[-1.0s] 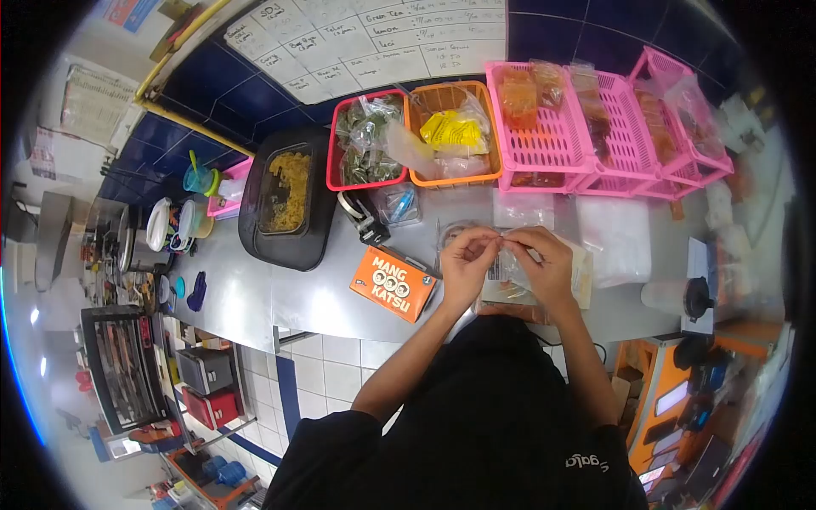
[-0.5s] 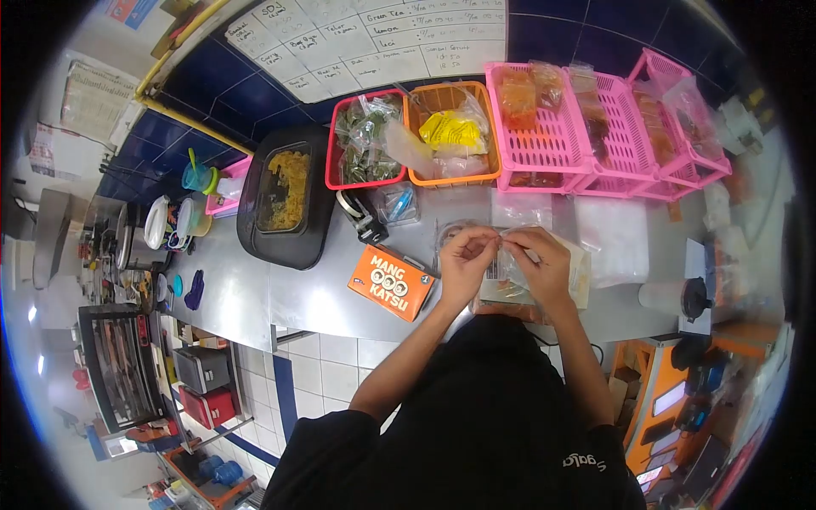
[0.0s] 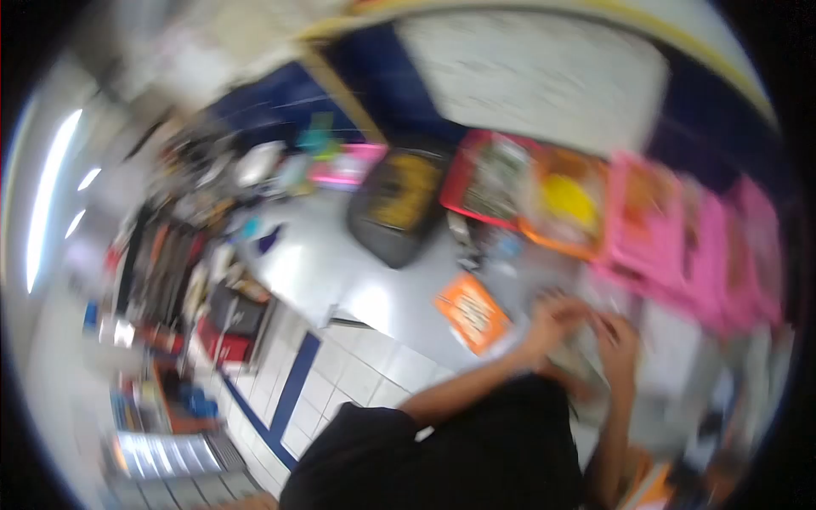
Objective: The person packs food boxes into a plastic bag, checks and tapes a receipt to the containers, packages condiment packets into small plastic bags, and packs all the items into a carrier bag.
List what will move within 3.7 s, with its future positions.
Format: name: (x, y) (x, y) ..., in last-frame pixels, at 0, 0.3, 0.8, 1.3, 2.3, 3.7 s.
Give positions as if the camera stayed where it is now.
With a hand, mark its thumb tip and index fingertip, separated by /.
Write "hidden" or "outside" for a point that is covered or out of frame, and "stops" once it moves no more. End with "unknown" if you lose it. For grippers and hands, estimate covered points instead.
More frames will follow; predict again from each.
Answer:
small clear plastic bag: (589, 339) (587, 337) (593, 339) (599, 338) (596, 342) (661, 382)
clear bag of dark grey items: (546, 301) (546, 301) (546, 301) (546, 301) (546, 301) (572, 319)
left hand: (577, 321)/(583, 309) (586, 316)/(585, 312) (587, 328)/(586, 322) (590, 336)/(588, 329) (569, 348)/(579, 319) (549, 357)/(591, 300)
right hand: (596, 324)/(594, 317) (592, 319)/(591, 302) (595, 327)/(593, 313) (598, 338)/(599, 327) (604, 355)/(600, 360) (650, 394)/(670, 376)

